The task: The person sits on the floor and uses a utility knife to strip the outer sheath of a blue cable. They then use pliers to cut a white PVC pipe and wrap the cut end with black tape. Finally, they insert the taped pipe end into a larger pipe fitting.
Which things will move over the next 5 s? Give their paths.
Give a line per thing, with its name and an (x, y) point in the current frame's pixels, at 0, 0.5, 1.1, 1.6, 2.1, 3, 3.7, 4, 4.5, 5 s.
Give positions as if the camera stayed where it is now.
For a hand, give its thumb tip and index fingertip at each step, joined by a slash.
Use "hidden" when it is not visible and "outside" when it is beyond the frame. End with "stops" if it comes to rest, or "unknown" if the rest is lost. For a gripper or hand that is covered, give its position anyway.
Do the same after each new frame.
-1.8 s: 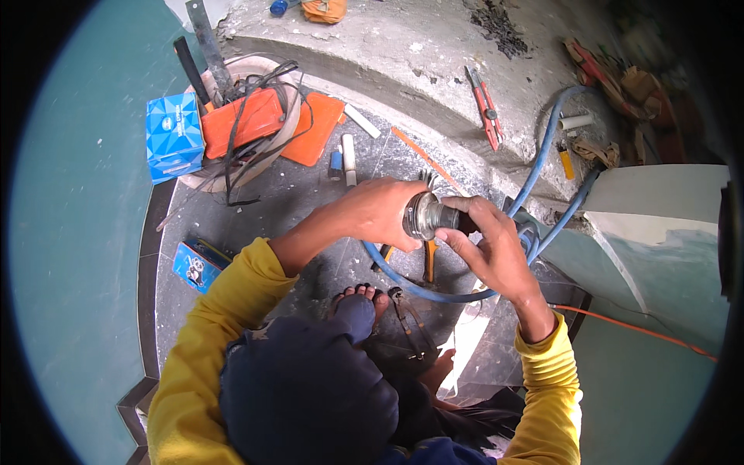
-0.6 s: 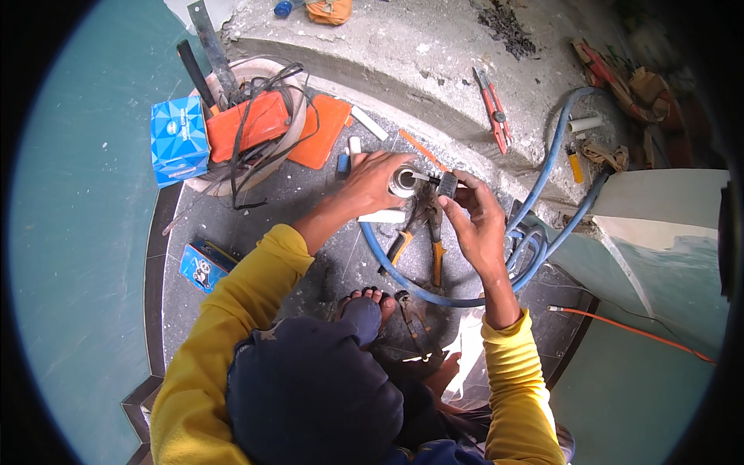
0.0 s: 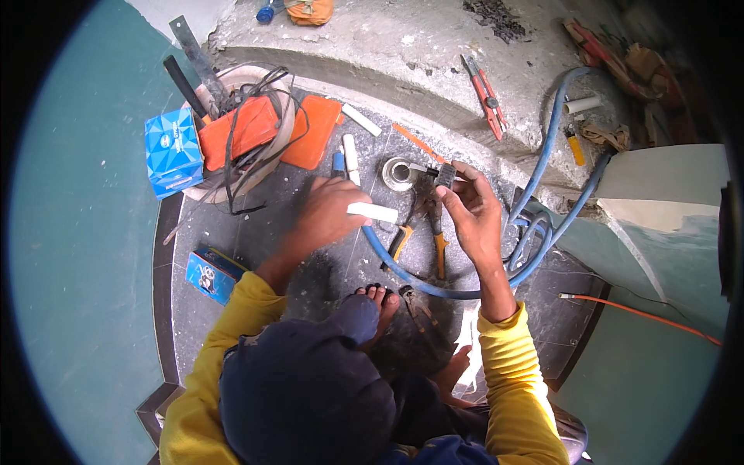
black cap with glue brush: (444, 177) (451, 176) (446, 174) (432, 177) (427, 190) (431, 194) (434, 187) (434, 188) (431, 195) (428, 204)
short white PVC pipe: (373, 212) (371, 169) (372, 164) (379, 169) (373, 166) (376, 179) (380, 176) (381, 179) stops
left hand: (370, 222)/(369, 203) (349, 160)/(361, 168) (353, 151)/(363, 161) (359, 154)/(368, 162) (361, 167)/(366, 155) (357, 156)/(371, 175) (363, 184)/(368, 168) (364, 184)/(370, 170) (360, 167)/(373, 183) (355, 162)/(369, 177)
right hand: (440, 192)/(452, 165) (448, 189)/(458, 165) (440, 190)/(452, 163) (431, 196)/(440, 165) (429, 209)/(433, 177) (428, 215)/(437, 180) (433, 205)/(442, 177) (435, 207)/(446, 173) (432, 219)/(438, 185) (432, 225)/(438, 190)

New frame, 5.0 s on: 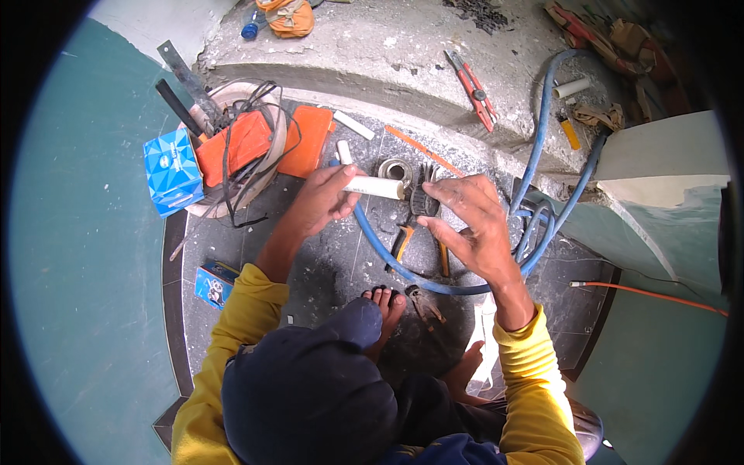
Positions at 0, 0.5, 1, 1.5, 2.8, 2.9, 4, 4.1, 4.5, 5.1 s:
small metal glue can: (394, 172) (394, 172) (394, 172) (394, 172) (394, 172) (394, 172) (394, 172) (394, 172) (394, 172) (408, 182)
black cap with glue brush: (423, 202) (433, 194) (447, 171) (396, 203) (378, 189) (378, 189) (395, 202) (397, 201) (452, 187) (438, 190)
short white PVC pipe: (375, 187) (379, 187) (332, 206) (339, 203) (339, 182) (340, 181) (349, 192) (354, 195) (371, 168) (391, 170)
left hand: (350, 167)/(365, 181) (351, 184)/(365, 177) (337, 227)/(347, 214) (383, 219)/(363, 208) (374, 198)/(362, 187) (376, 198)/(365, 185) (389, 213)/(372, 200) (396, 217)/(380, 202) (390, 196)/(376, 152) (403, 198)/(397, 158)
right hand: (429, 223)/(431, 187) (433, 214)/(441, 181) (447, 186)/(459, 161) (403, 204)/(406, 194) (406, 181)/(410, 169) (404, 179)/(408, 167) (410, 214)/(412, 194) (404, 220)/(406, 195) (453, 198)/(458, 179) (436, 206)/(446, 182)

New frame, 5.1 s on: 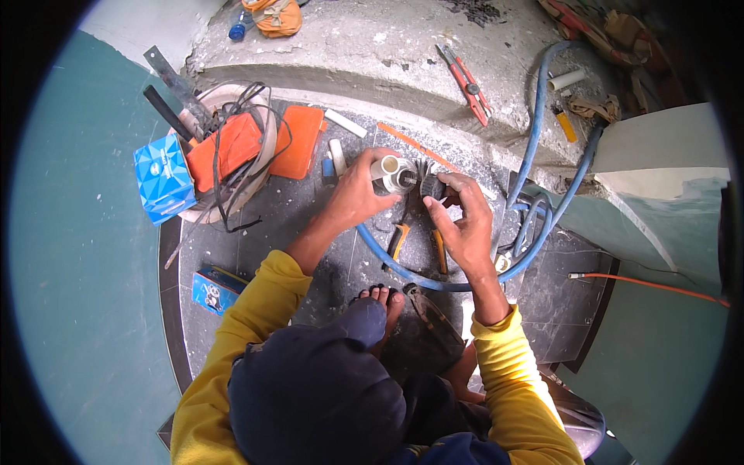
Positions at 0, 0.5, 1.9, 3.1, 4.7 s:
small metal glue can: (401, 179) (401, 176) (383, 169) stops
black cap with glue brush: (432, 187) (424, 186) (425, 175) (434, 167) (428, 168)
short white PVC pipe: (384, 167) (396, 183) (358, 169) (325, 195) (353, 193)
blue hose with white pipe end: (392, 264) (392, 264) (392, 264) (389, 282) (397, 294)
left hand: (398, 196)/(390, 155) (389, 194)/(398, 158) (371, 187)/(358, 157) (353, 196)/(353, 205) (386, 206)/(373, 209)
right hand: (430, 203)/(440, 178) (418, 200)/(426, 176) (427, 189)/(438, 170) (434, 182)/(445, 161) (427, 182)/(437, 155)

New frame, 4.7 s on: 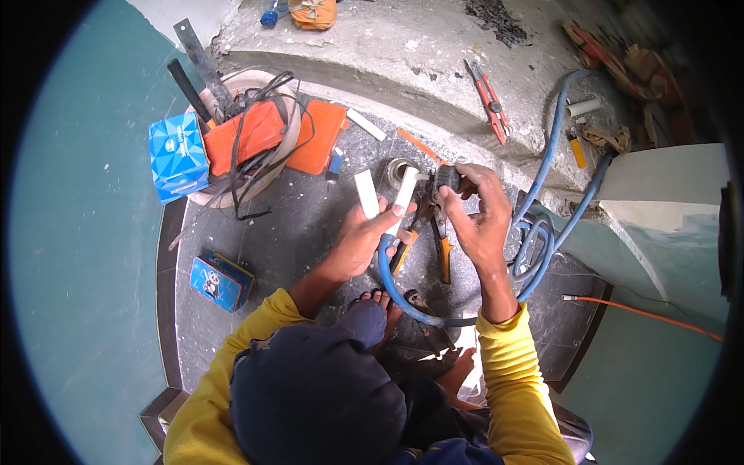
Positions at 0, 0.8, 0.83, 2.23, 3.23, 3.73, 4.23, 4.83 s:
small metal glue can: (400, 172) (400, 172) (400, 172) (400, 172) (400, 172) (408, 185) (402, 177) (402, 177)
black cap with glue brush: (446, 179) (438, 184) (438, 184) (442, 166) (413, 169) (438, 204) (421, 181) (451, 181)
short white PVC pipe: (367, 194) (364, 203) (364, 203) (364, 198) (334, 190) (338, 189) (340, 196) (352, 200)
left hand: (399, 211)/(386, 213) (385, 215)/(393, 214) (385, 216)/(392, 215) (399, 213)/(386, 216) (362, 195)/(368, 196) (368, 196)/(374, 196) (372, 203)/(370, 204) (382, 207)/(381, 210)
right hand: (443, 191)/(456, 167) (437, 199)/(448, 176) (437, 199)/(448, 176) (442, 180)/(445, 152) (415, 178)/(419, 157) (437, 217)/(445, 198) (422, 195)/(430, 174) (455, 188)/(462, 174)

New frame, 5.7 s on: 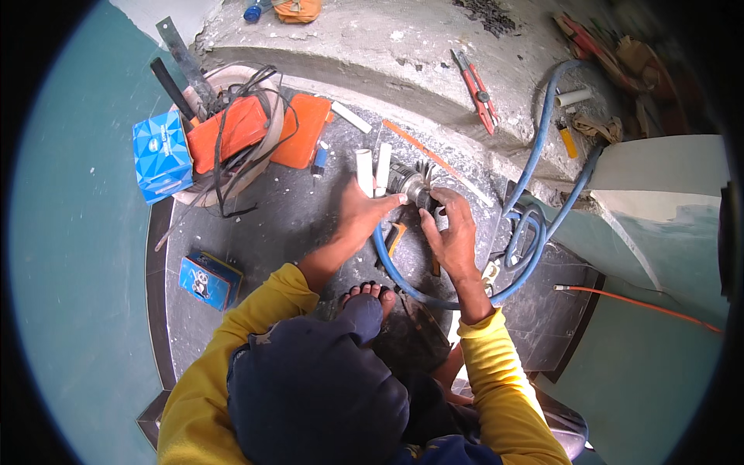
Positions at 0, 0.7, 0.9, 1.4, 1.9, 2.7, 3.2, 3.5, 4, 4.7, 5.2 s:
small metal glue can: (406, 183) (399, 180) (379, 164) stops
black cap with glue brush: (427, 202) (415, 190) (400, 171) (419, 168) (408, 166) (412, 171) (418, 170) (423, 166) (388, 126) (421, 147) (429, 164)
short white PVC pipe: (365, 172) (348, 170) (331, 164) (320, 192) (341, 195) (342, 194) (341, 194) (343, 193) (366, 186) (360, 186) (348, 188)
blue hose with white pipe end: (400, 281) (396, 277) (389, 269) (387, 278) (402, 288) (403, 291) (401, 291) (395, 289) (395, 298) stops
left hand: (404, 196)/(386, 185) (388, 185)/(370, 177) (368, 173)/(354, 167) (353, 198)/(346, 203) (372, 205)/(364, 209) (375, 206)/(364, 209) (372, 207)/(361, 206) (379, 212)/(361, 207) (410, 218)/(389, 214) (405, 214)/(384, 209) (396, 212)/(375, 208)
right hand: (426, 212)/(435, 194) (409, 198)/(421, 179) (399, 185)/(409, 166) (418, 181)/(430, 165) (408, 182)/(419, 160) (413, 186)/(424, 165) (415, 187)/(428, 165) (423, 179)/(435, 159) (380, 141)/(390, 128) (427, 154)/(433, 134) (434, 176)/(441, 156)

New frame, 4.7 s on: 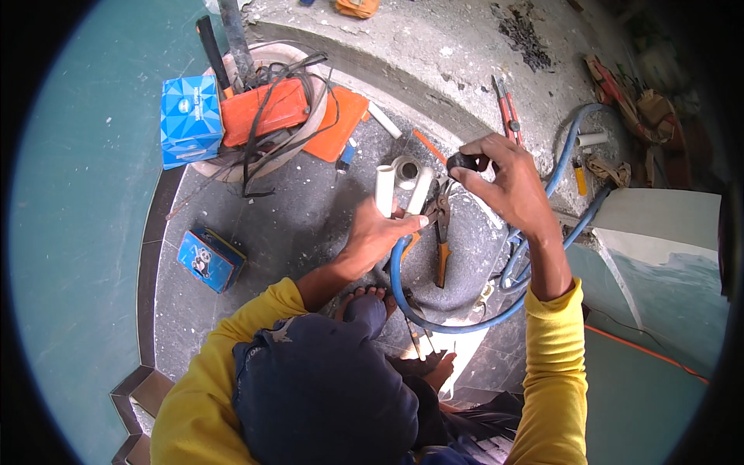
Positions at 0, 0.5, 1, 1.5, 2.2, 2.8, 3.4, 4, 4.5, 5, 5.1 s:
black cap with glue brush: (460, 164) (458, 180) (452, 167) (452, 173) (420, 172) (414, 171) (409, 169) stops
short white PVC pipe: (385, 189) (374, 190) (372, 191) (365, 192) (341, 193) (366, 184) (374, 184) (409, 209) (415, 206) (373, 144) (372, 142)
blue hose with white pipe end: (401, 302) (402, 300) (402, 299) (404, 297) (394, 292) (404, 284) (430, 297) (442, 301) (435, 294) (499, 335) (499, 337)
left hand: (424, 224)/(404, 215) (416, 221)/(396, 214) (413, 221)/(389, 214) (401, 218)/(381, 212) (381, 217)/(359, 211) (408, 213)/(391, 207) (358, 163)/(382, 188) (404, 227)/(415, 198) (393, 213)/(400, 204) (358, 120)/(360, 120) (357, 110)/(360, 106)
right hand: (462, 172)/(469, 154) (460, 192)/(468, 174) (454, 182)/(464, 164) (449, 187)/(462, 167) (419, 184)/(426, 163) (396, 237)/(402, 216) (443, 225)/(440, 211) (420, 234)/(451, 203) (429, 216)/(447, 202) (437, 229)/(432, 218) (430, 233)/(429, 220)

